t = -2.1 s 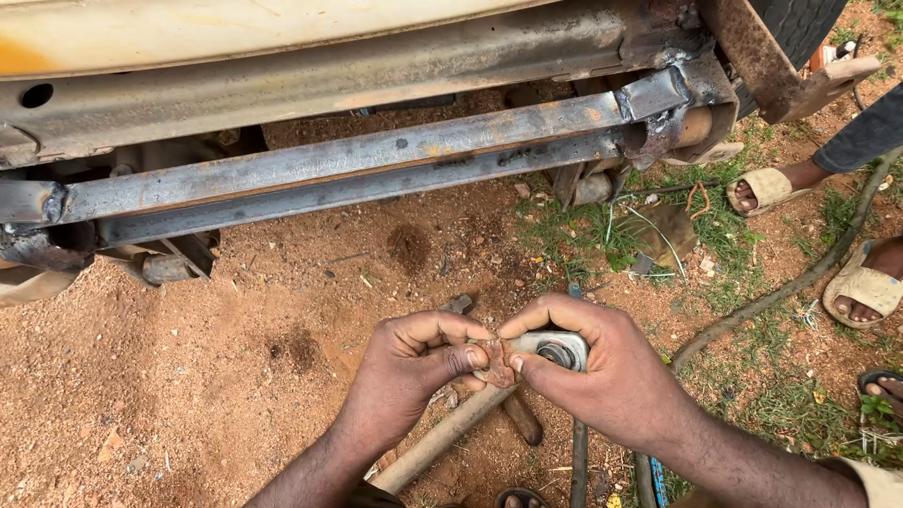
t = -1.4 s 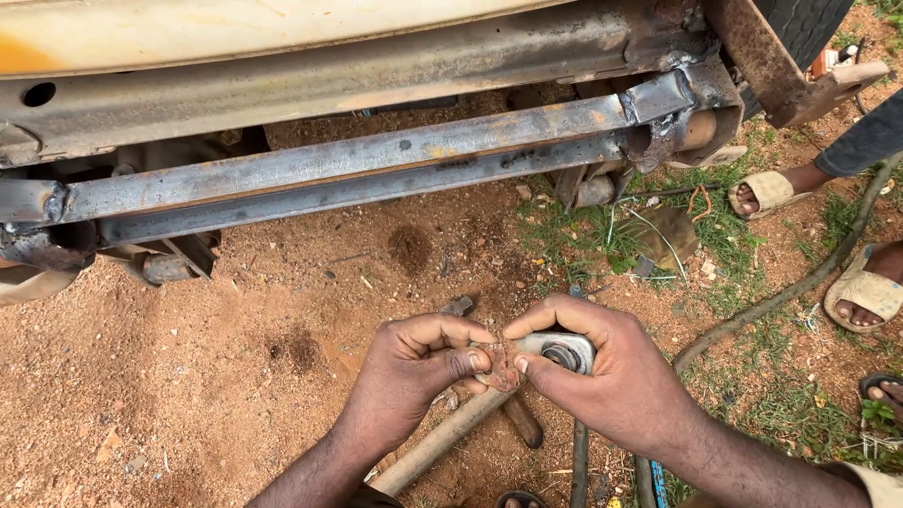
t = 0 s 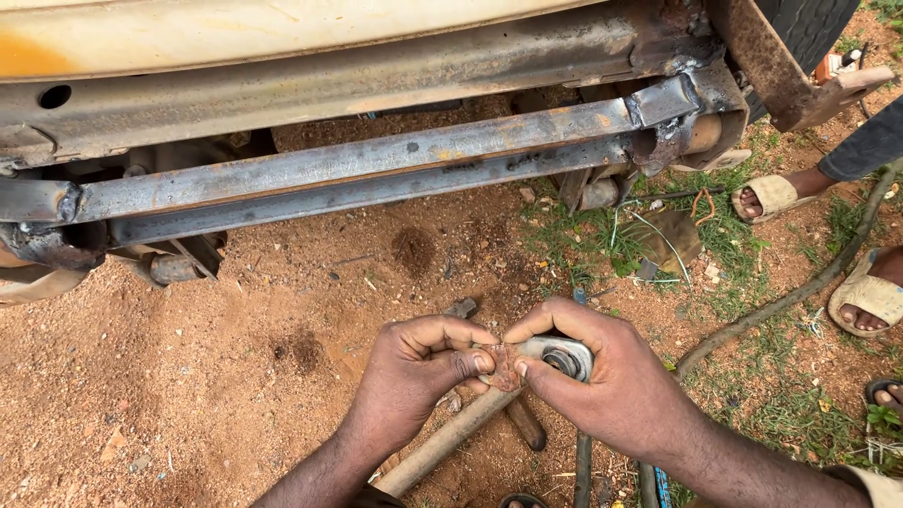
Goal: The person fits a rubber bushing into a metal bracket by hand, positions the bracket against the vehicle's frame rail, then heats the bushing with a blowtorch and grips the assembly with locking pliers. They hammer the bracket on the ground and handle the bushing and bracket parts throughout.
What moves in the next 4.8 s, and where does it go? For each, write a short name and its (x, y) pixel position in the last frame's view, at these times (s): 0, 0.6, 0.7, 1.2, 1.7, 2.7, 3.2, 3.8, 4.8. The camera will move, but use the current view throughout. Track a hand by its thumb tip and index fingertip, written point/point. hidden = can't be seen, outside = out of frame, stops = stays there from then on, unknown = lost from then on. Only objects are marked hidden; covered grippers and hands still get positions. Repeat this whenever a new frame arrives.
small rusty bracket with hole: (501, 367) (497, 371) (498, 372) (501, 367) (490, 347) (490, 316) (518, 336) (460, 316) (448, 304)
silver bracket with rubber bushing: (557, 358) (550, 360) (551, 359) (552, 353) (542, 328) (543, 306) (588, 326) (522, 302) (508, 304)
left hand: (484, 357)/(494, 347) (481, 359)/(490, 353) (482, 358)/(493, 352) (482, 355)/(491, 345) (476, 334)/(484, 323) (474, 304)/(482, 292) (502, 320)/(508, 303) (452, 303)/(460, 281) (437, 291)/(442, 286)
right hand: (522, 369)/(513, 345) (519, 371)/(508, 354) (513, 369)/(502, 350) (517, 365)/(508, 350) (499, 340)/(500, 326) (510, 305)/(498, 290) (540, 340)/(528, 319) (502, 313)/(479, 297) (513, 249)/(478, 283)

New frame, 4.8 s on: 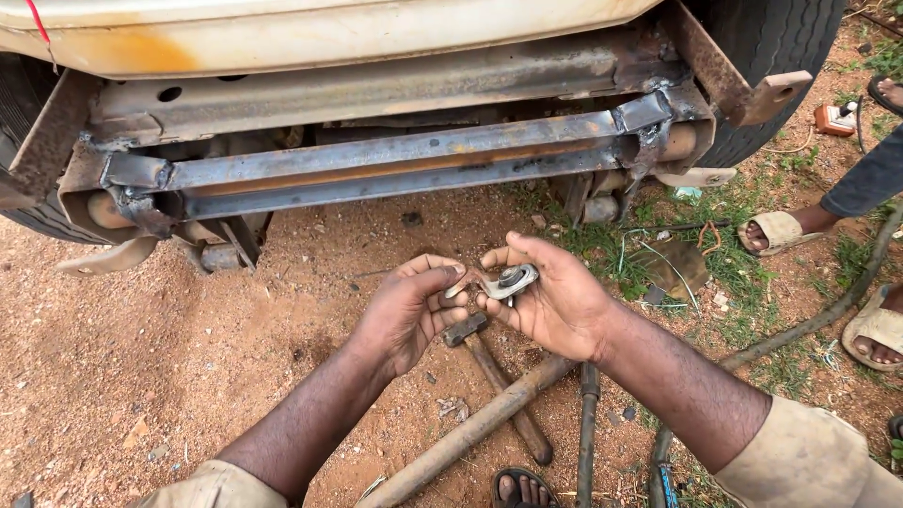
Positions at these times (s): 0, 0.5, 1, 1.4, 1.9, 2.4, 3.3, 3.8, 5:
small rusty bracket with hole: (460, 284) (453, 285) (472, 277) (482, 272) (475, 269) (454, 275) hidden hidden (437, 259)
silver bracket with rubber bushing: (511, 281) (491, 290) (515, 278) (528, 273) (525, 279) (516, 282) (488, 291) (477, 289) (477, 257)
left hand: (451, 271)/(456, 269) (450, 268)/(453, 269) (463, 280)/(463, 265) (477, 295)/(475, 249) (475, 289)/(470, 253) (454, 294)/(457, 246) (462, 282)/(454, 287) (455, 281)/(445, 288) (448, 281)/(447, 240)
right hand: (516, 234)/(486, 263) (502, 284)/(488, 271) (524, 259)/(497, 246) (536, 256)/(512, 236) (540, 232)/(510, 243) (531, 265)/(506, 245) (496, 276)/(481, 264) (493, 278)/(483, 261) (479, 279)/(461, 244)

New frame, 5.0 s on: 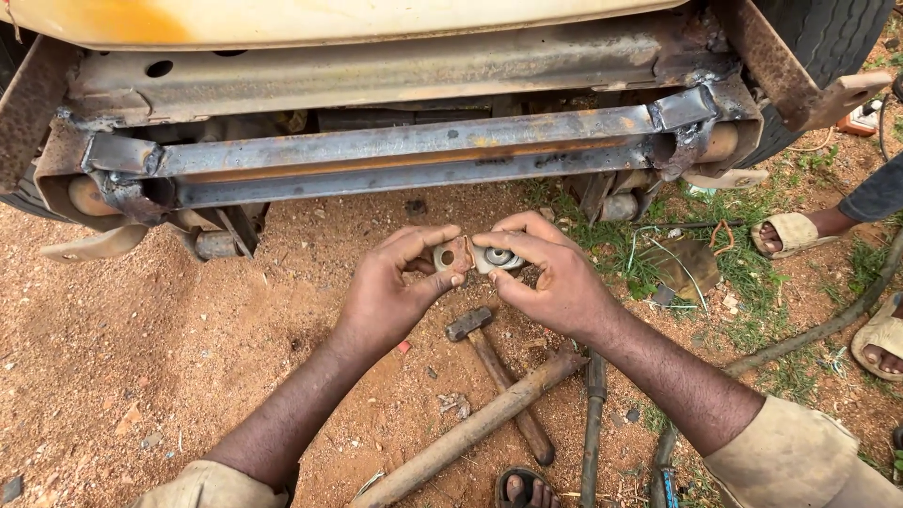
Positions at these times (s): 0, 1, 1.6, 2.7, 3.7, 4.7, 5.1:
small rusty bracket with hole: (451, 255) (443, 251) (445, 255) (441, 254) (424, 126) (397, 128) (398, 153)
silver bracket with rubber bushing: (495, 255) (488, 253) (491, 256) (485, 252) (465, 137) (458, 133) (454, 149)
left hand: (463, 281)/(463, 236) (454, 278)/(455, 227) (455, 282)/(457, 230) (451, 277)/(446, 233) (430, 140)/(426, 104) (408, 144)/(401, 105) (411, 172)/(408, 130)
right hand: (496, 280)/(478, 240) (481, 273)/(473, 234) (485, 275)/(474, 237) (480, 274)/(465, 237) (455, 160)/(463, 129) (471, 155)/(469, 122) (467, 169)/(465, 132)

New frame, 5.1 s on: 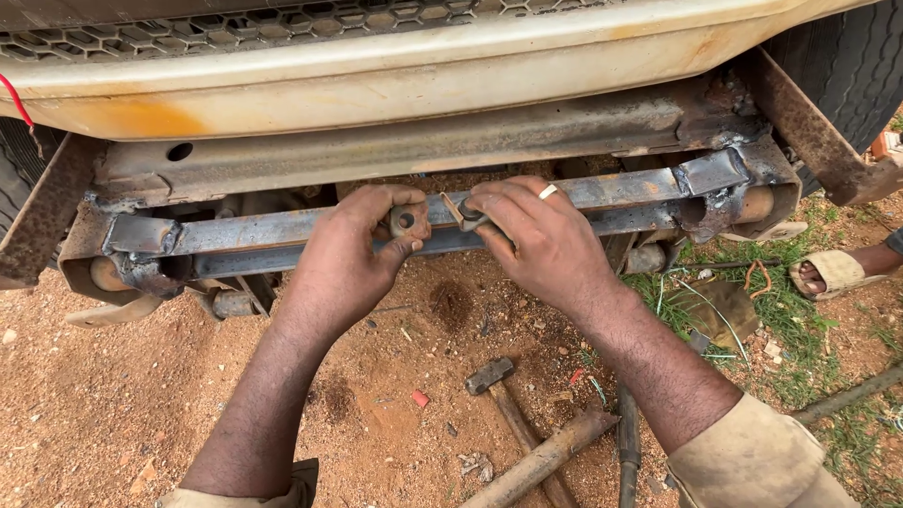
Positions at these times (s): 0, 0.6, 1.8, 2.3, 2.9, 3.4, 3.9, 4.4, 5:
small rusty bracket with hole: (409, 222) (429, 256) (428, 240) (418, 241) (425, 241) (428, 240) stops
silver bracket with rubber bushing: (466, 214) (481, 240) (470, 236) (449, 237) (450, 238) (454, 237) stops
left hand: (422, 241)/(419, 199) (436, 270)/(426, 245) (419, 254)/(411, 231) (413, 266)/(408, 235) (422, 256)/(413, 239) (431, 261)/(415, 231) (433, 256)/(416, 234) (435, 256)/(416, 245) (434, 252)/(419, 244)
right hand: (479, 233)/(477, 199) (490, 258)/(491, 236) (475, 265)/(458, 234) (471, 255)/(459, 235) (473, 255)/(465, 234) (473, 254)/(468, 233) (478, 255)/(470, 235) (478, 253)/(472, 235) (486, 256)/(471, 233)

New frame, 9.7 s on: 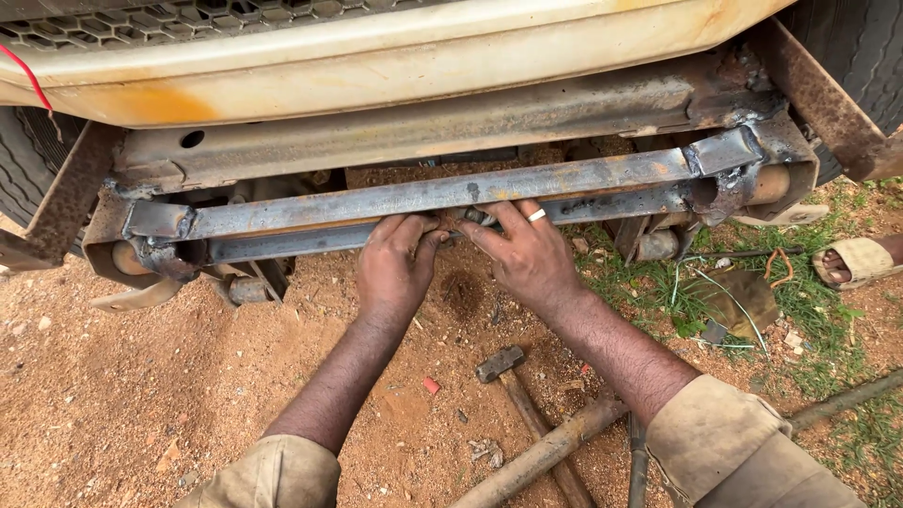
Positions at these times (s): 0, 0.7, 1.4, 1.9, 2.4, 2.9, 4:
welding electrode holder with blue tip: (638, 437) (638, 437) (638, 437) (638, 437) (638, 437) (643, 446) (850, 456)
left hand: (441, 234)/(432, 229) (458, 230)/(434, 225) (464, 229)/(437, 222) stops
right hand: (502, 247)/(469, 226) (489, 231)/(483, 218) (495, 233)/(482, 218) (498, 233)/(487, 211) (614, 294)/(611, 293) (639, 415)/(639, 416) outside/(841, 481)

